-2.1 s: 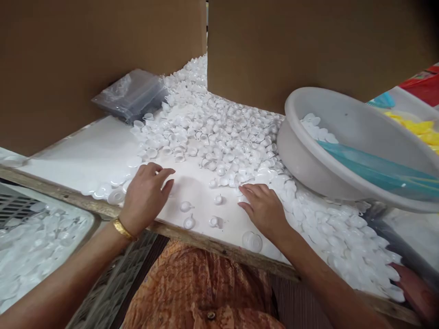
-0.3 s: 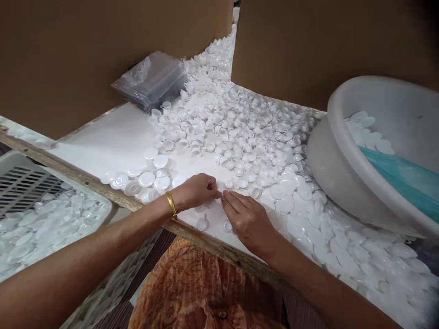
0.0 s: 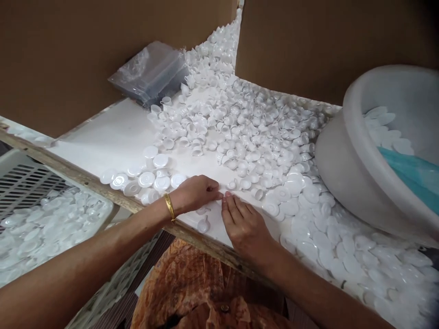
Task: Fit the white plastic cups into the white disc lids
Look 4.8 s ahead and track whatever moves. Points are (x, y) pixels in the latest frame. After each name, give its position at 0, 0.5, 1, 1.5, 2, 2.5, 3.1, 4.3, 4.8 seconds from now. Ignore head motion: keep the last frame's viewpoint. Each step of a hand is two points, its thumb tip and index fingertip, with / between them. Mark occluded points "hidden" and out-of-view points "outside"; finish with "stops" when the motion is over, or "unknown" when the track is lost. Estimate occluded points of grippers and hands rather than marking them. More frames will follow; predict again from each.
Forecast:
white disc lid: (223, 195) (215, 192) (206, 190) (198, 188) (191, 185) (183, 182) stops
white disc lid: hidden hidden hidden hidden (272, 212) (275, 213) (220, 200) (190, 182) (190, 182)
left hand: (219, 196)/(206, 201) (227, 166)/(224, 160) (228, 176)/(242, 161) (211, 156)/(212, 144) (212, 177)/(217, 173) (230, 194)/(232, 188) (213, 204)/(219, 197) unknown
right hand: (229, 219)/(220, 203) (221, 221)/(211, 208) (227, 216)/(218, 207) (269, 199)/(261, 193) (274, 216)/(273, 211) (275, 214)/(273, 210) (231, 213)/(223, 207) unknown

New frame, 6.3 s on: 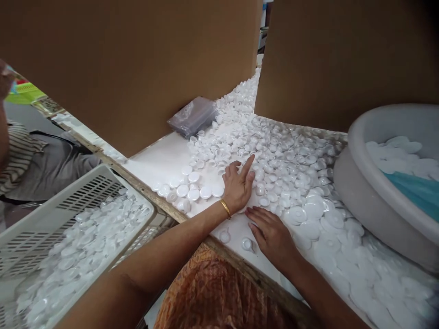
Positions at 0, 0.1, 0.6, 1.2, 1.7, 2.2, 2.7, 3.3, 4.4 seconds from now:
bunch of assembled white lids: (182, 189) (182, 189) (182, 189) (186, 189) (197, 192) (195, 193) (195, 197) (202, 196) (195, 197)
left hand: (254, 174)/(253, 158) (254, 175)/(253, 159) (245, 171)/(247, 158) (182, 172)/(184, 164) (194, 186)/(199, 176) (184, 221)/(186, 184) (188, 217)/(192, 175) (188, 217)/(198, 181) (196, 207)/(202, 182)
right hand: (253, 224)/(245, 214) (250, 224)/(243, 216) (235, 209)/(241, 209) (237, 211)/(236, 194) (213, 202)/(210, 187) (214, 208)/(211, 183) (205, 215)/(195, 178) (217, 216)/(213, 180) (208, 212)/(196, 175)

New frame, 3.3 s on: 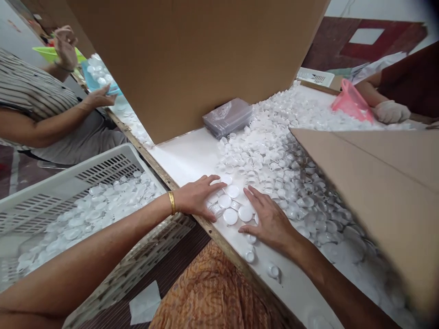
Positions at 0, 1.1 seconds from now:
left hand: (214, 222)/(227, 186) (225, 214)/(232, 188)
right hand: (241, 227)/(244, 189) (236, 222)/(229, 180)

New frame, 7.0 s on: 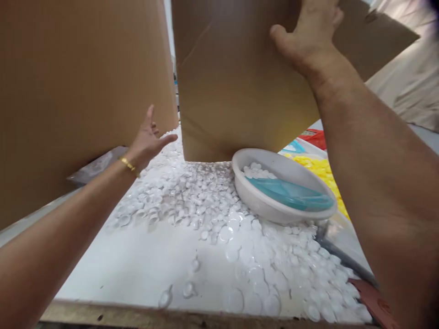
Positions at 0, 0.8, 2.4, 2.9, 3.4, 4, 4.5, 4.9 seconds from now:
brown cardboard sheet: (264, 64) (251, 75) (247, 97) (236, 99) (245, 94) (246, 97) (234, 141) (234, 141)
grey plastic basin with teal scoop: (283, 186) (283, 186) hidden hidden (272, 181) (273, 181) (261, 180) (261, 180)
left hand: (179, 135)/(148, 109) (199, 89)/(189, 90) (214, 102)/(212, 92) (197, 111)/(194, 101) (204, 116)/(204, 104) (196, 130)/(192, 119) (173, 238)/(176, 232) (173, 277)/(178, 261)
right hand: (291, 16)/outside (334, 202)/(334, 200) unknown

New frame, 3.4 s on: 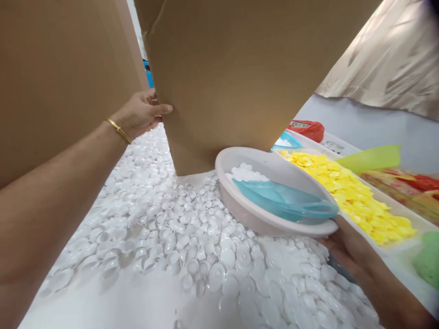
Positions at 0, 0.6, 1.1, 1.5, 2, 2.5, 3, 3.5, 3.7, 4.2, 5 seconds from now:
brown cardboard sheet: (237, 69) (240, 75) (223, 151) stops
grey plastic basin with teal scoop: (276, 193) (277, 193) (261, 191) stops
left hand: (175, 112)/(174, 93) (167, 134)/(161, 116) outside/(142, 304) outside outside outside outside outside outside outside outside
right hand: (323, 212)/(323, 202) (338, 219)/(331, 212) unknown

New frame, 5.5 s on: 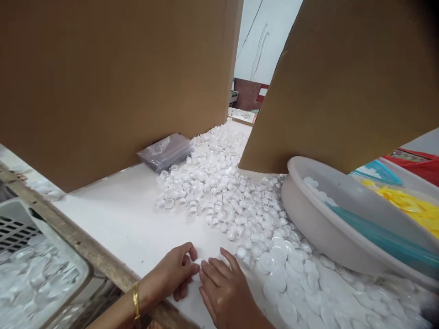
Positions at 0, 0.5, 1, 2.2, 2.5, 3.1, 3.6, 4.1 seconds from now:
white disc lid: (200, 266) (201, 269) (190, 262) (194, 261) (202, 267) (216, 273) (219, 272) (192, 273)
left hand: (200, 267)/(195, 263) (203, 267)/(198, 263) (192, 244)/(188, 247) (206, 224)/(206, 230) (213, 222)/(217, 230) (224, 228)/(232, 235) (228, 231)/(236, 234) (205, 229)/(207, 239)
right hand: (202, 282)/(195, 276) (203, 292)/(198, 279) (206, 282)/(201, 265) (222, 271)/(217, 258) (209, 290)/(211, 274) (221, 278)/(218, 286) (223, 278)/(218, 287) (224, 274)/(211, 266)

